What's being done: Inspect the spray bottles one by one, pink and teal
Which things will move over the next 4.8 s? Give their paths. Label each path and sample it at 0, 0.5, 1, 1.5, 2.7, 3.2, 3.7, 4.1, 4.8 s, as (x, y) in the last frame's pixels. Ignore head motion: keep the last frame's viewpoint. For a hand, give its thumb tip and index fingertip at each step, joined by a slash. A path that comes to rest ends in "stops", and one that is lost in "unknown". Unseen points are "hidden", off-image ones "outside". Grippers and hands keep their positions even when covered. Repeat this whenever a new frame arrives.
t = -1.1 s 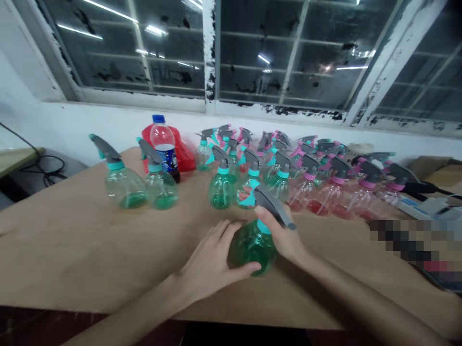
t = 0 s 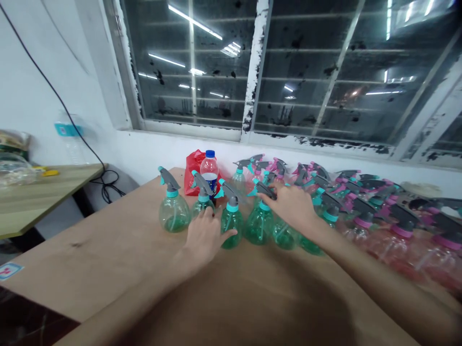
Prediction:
green spray bottle with teal collar: (231, 221) (232, 215) (232, 211) stops
green spray bottle with teal collar: (260, 219) (264, 230) (308, 280) (364, 306) (348, 271) stops
left hand: (233, 228)/(225, 204) (235, 231)/(220, 206) (320, 312)/(297, 271) outside/(355, 276) (323, 313)/(308, 264) (323, 313)/(308, 265) (328, 311)/(310, 267) (327, 308)/(310, 267) (327, 307)/(310, 265)
right hand: (262, 193)/(270, 190) (270, 201)/(276, 204) (332, 256)/(337, 260) (373, 272)/(356, 253) (344, 240)/(334, 227) (345, 241)/(334, 228) (344, 241)/(333, 228) (343, 241)/(335, 227) (345, 242)/(335, 223)

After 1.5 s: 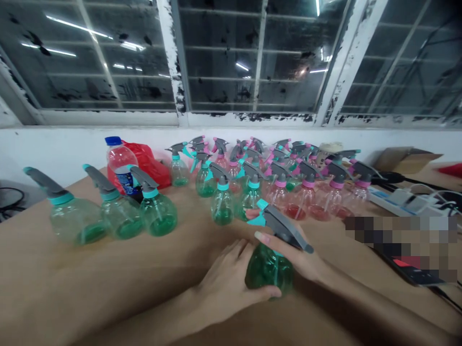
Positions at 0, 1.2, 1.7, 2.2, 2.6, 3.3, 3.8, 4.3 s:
green spray bottle with teal collar: (272, 263) (259, 238) stops
left hand: (279, 296)/(265, 240) (246, 281)/(239, 240) (246, 280)/(239, 241) (248, 278)/(240, 242) (247, 276)/(240, 242) stops
right hand: (258, 237)/(252, 223) (247, 212)/(242, 202) stops

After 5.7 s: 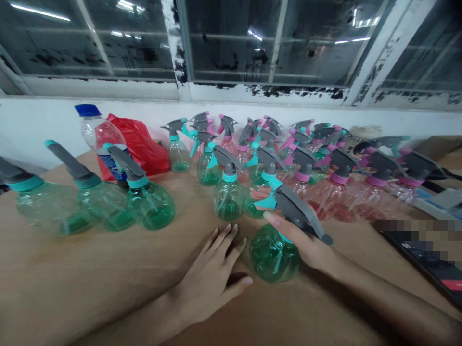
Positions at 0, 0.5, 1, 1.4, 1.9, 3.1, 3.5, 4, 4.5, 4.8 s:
left hand: (253, 282)/(246, 241) (253, 282)/(246, 242) (253, 282)/(246, 242) (252, 281)/(246, 241) (252, 281)/(246, 241) (252, 281)/(246, 241) (252, 281)/(245, 241) (250, 280)/(245, 241) (252, 282)/(245, 242) (235, 279)/(233, 244)
right hand: (266, 217)/(257, 200) (266, 217)/(259, 201) (266, 217)/(259, 198) (267, 218)/(259, 200) (266, 217)/(259, 201) (268, 217)/(258, 201) (267, 217)/(258, 202) (266, 227)/(256, 208) unknown

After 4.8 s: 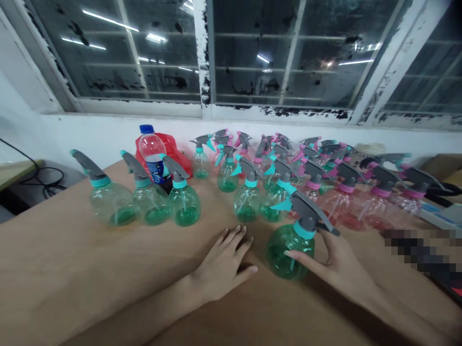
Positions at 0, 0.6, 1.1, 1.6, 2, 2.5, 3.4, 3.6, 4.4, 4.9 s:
green spray bottle with teal collar: (293, 244) (220, 211) (216, 202) stops
green spray bottle with teal collar: (247, 198) (247, 198) (247, 198) (246, 199) (253, 211) (294, 253) (298, 234) stops
left hand: (257, 270)/(252, 240) (196, 282)/(196, 252) (196, 271)/(197, 246) (205, 248)/(208, 232) (233, 246)/(233, 227) (295, 288)/(281, 240) (268, 273)/(261, 237) stops
right hand: (288, 249)/(293, 218) (210, 215)/(224, 194) (210, 207)/(224, 184) (245, 198)/(259, 181) (246, 213)/(261, 198) (299, 253)/(289, 219) (287, 207)/(281, 200) (284, 205)/(279, 198) (286, 207)/(280, 204) (286, 206)/(279, 199)

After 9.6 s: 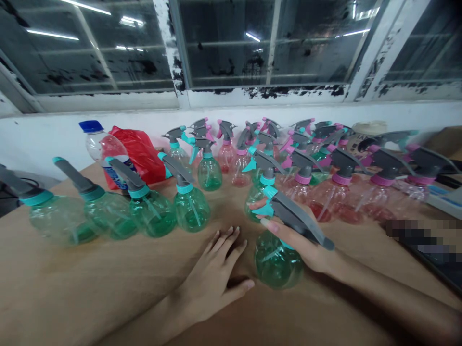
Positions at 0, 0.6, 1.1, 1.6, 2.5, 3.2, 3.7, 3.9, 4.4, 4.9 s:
green spray bottle with teal collar: (280, 254) (280, 253) (280, 252) (279, 253) (246, 230) (225, 200) stops
green spray bottle with teal collar: (261, 195) (261, 195) (261, 195) (261, 195) (261, 195) (261, 195) (261, 195) (260, 198) (284, 263) (300, 289)
right hand: (263, 225)/(257, 211) (264, 224)/(257, 212) (263, 226)/(255, 208) (264, 224)/(255, 210) (240, 234)/(256, 216) (214, 200)/(234, 190) (266, 193)/(282, 182) (257, 191)/(276, 178) (283, 250)/(299, 234) (283, 245)/(274, 218)

